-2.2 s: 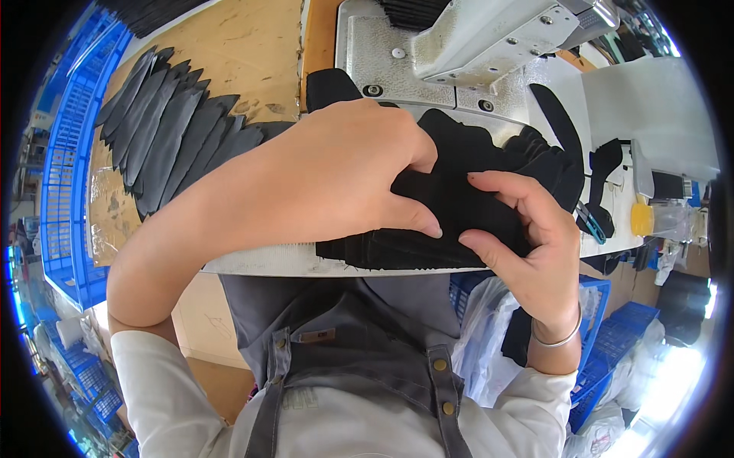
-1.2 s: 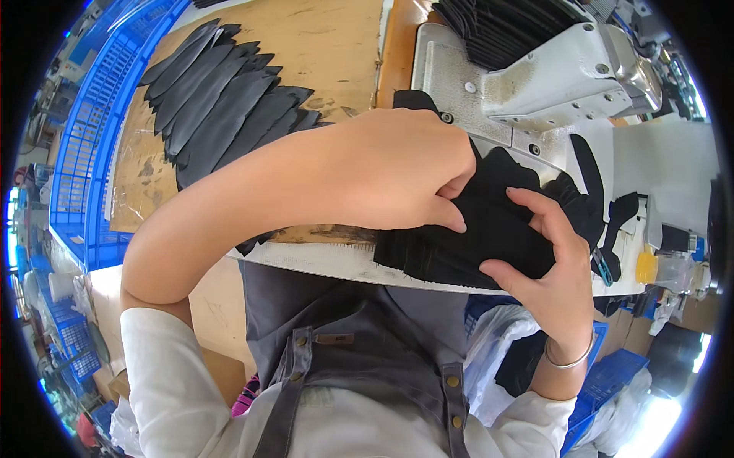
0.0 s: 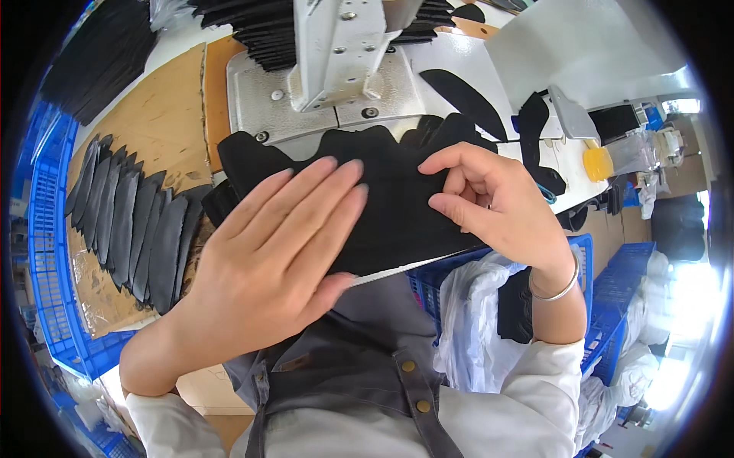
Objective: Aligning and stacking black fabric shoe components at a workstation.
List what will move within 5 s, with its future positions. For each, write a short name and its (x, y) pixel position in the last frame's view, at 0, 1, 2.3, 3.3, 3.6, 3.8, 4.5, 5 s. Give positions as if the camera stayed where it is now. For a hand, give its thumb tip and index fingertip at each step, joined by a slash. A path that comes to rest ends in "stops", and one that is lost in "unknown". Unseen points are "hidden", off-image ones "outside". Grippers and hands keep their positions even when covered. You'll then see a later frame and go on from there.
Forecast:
large black notched fabric panel: (378, 183) (378, 183) (285, 0) hidden hidden hidden hidden hidden
black leaf-shaped fabric piece: hidden hidden hidden (184, 243) (184, 243) (184, 243) (170, 244) (163, 259)
left hand: (333, 278)/(353, 198) (366, 304)/(429, 225) outside (185, 323)/(163, 312) (184, 325)/(169, 318) (177, 317)/(165, 308) (182, 306)/(165, 297) (199, 312)/(179, 313)
right hand: (438, 202)/(432, 176) (439, 216)/(475, 157) (387, 253)/(378, 233) (202, 314)/(180, 300) (195, 311)/(172, 294) (193, 317)/(170, 296) (179, 286)/(174, 282) (193, 296)/(179, 289)

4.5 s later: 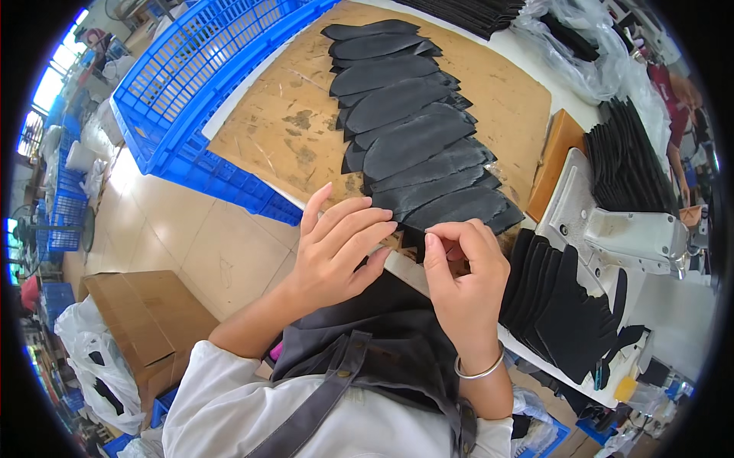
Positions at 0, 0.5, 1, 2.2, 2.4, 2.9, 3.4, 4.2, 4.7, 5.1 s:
black leaf-shaped fabric piece: (455, 210) (450, 217) (454, 218) (514, 364) (553, 353) (573, 345) (574, 339) (567, 348) stops
left hand: (379, 246)/(388, 230) (394, 268)/(384, 253) (390, 264)/(393, 255) (481, 358)/(509, 286) (532, 355)/(524, 340) (564, 353)/(563, 320) (566, 343)/(558, 321) (559, 350)/(556, 321) (559, 349)/(557, 322) (558, 333)/(554, 310)
right hand: (429, 245)/(434, 240) (441, 268)/(446, 256) (414, 271)/(424, 251) (602, 367)/(588, 350) (599, 384)/(587, 365) (571, 360)/(588, 340) (569, 354)/(588, 329) (562, 364)/(581, 336) (560, 366)/(580, 337) (552, 365)/(580, 330)

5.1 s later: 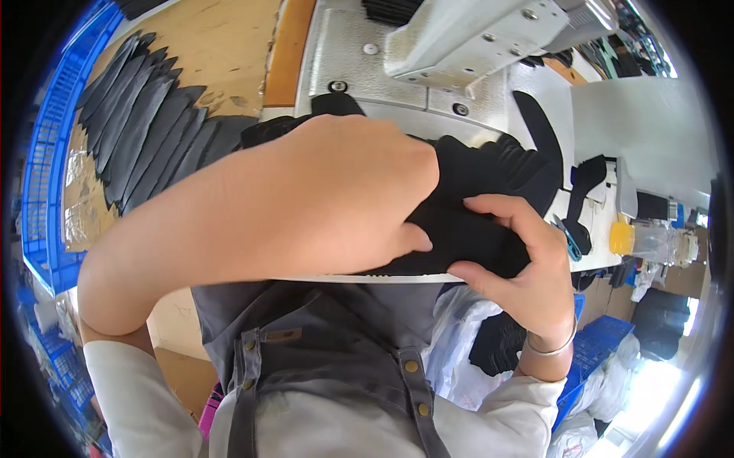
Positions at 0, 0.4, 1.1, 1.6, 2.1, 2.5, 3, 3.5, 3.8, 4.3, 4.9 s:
large black notched fabric panel: (456, 183) (456, 183) (456, 183) (456, 183) (456, 183) (456, 183) (272, 108) outside outside outside outside
black leaf-shaped fabric piece: (459, 237) (456, 236) (445, 231) (445, 231) (445, 231) (445, 231) hidden hidden hidden hidden hidden
left hand: (416, 232)/(380, 204) (402, 231)/(365, 208) (358, 292)/(404, 188) (384, 294)/(445, 220) (380, 290)/(455, 237) (389, 296)/(463, 242) (120, 189)/(158, 41) outside outside outside (196, 101)/(183, 73)
right hand: (458, 274)/(472, 208) (461, 267)/(476, 207) (462, 239)/(466, 187) (488, 239)/(492, 202) (485, 243)/(487, 213) (480, 269)/(499, 233) (486, 271)/(531, 236) (480, 230)/(504, 207) (482, 229)/(505, 207) (499, 233)/(510, 211) (512, 227)/(515, 208)

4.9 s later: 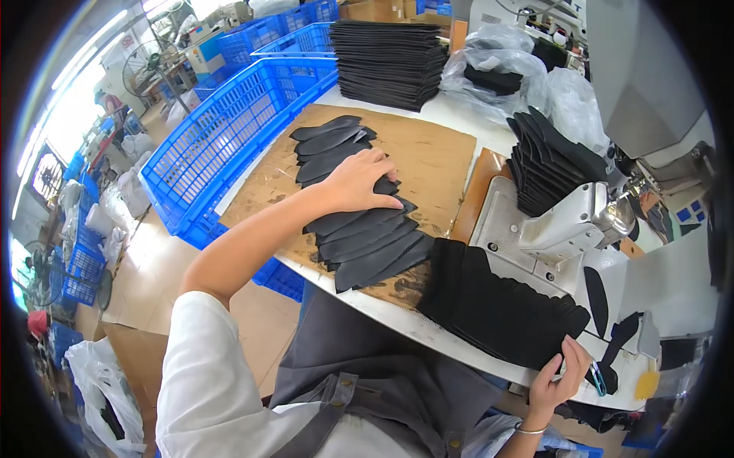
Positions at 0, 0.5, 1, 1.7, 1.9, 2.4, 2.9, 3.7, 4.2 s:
black leaf-shaped fabric piece: (373, 185) (327, 192) (432, 305) (512, 342) (514, 342) (513, 343) (512, 342) (503, 339) (518, 351)
left hand: (397, 206)/(391, 179) (316, 170)/(310, 172) (385, 251)/(396, 253) (497, 328)/(485, 320) (499, 330)/(482, 320) (493, 342)/(478, 323) (496, 339)/(480, 321) (483, 332)/(501, 303) (475, 369)/(521, 330)
right hand: (560, 356)/(565, 342) (561, 356)/(565, 342) (453, 384)/(512, 321) (527, 352)/(534, 345) (524, 356)/(534, 344) (519, 362)/(535, 345) (513, 360)/(533, 342) (512, 357)/(538, 336) (543, 351)/(543, 362)

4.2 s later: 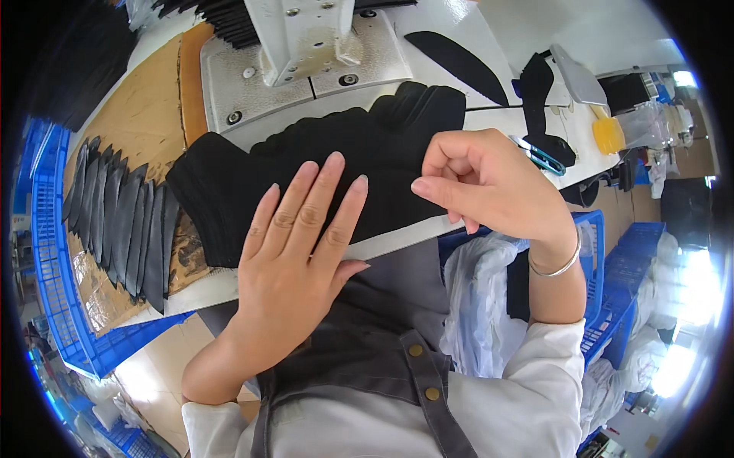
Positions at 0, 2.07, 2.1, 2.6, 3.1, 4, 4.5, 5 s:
large black notched fabric panel: (350, 166) (318, 163) (282, 163) outside outside stops
left hand: (351, 264)/(357, 183) (265, 246)/(268, 166) (208, 257)/(209, 164) outside outside outside (95, 162)/(92, 169) (126, 163)/(115, 160)
right hand: (418, 186)/(436, 195) (422, 230)/(444, 135) (425, 234)/(447, 130) (433, 160)/(445, 122) (438, 156)/(442, 133) outside (478, 53)/(463, 35) (384, 156)/(360, 145)

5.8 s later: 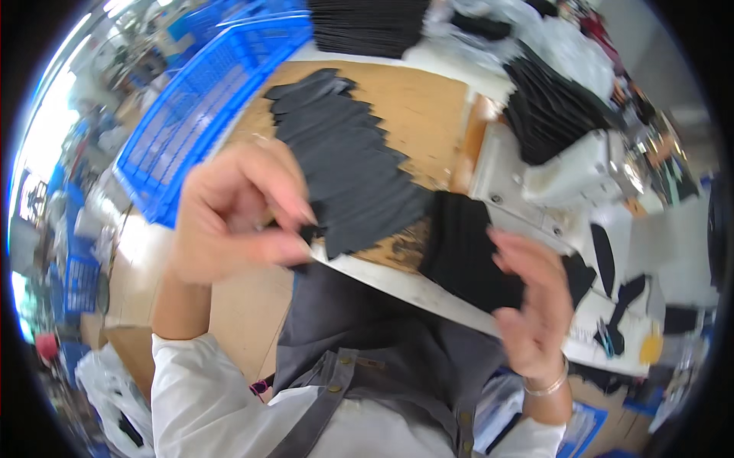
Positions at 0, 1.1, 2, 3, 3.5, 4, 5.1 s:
large black notched fabric panel: (482, 261) (482, 261) (482, 261) (482, 261) (482, 261) (482, 261) (548, 80)
black leaf-shaped fabric piece: (300, 237) (525, 308) (516, 303) (529, 300) (529, 300) (529, 300) hidden
left hand: (300, 256)/(291, 222) (510, 314)/(490, 281) (493, 294)/(477, 271) unknown
right hand: (492, 319)/(507, 258) (526, 328)/(542, 314) (518, 329)/(543, 306) (543, 304)/(557, 307) (548, 309)/(559, 318) (550, 313)/(574, 315) (557, 296)/(574, 278)

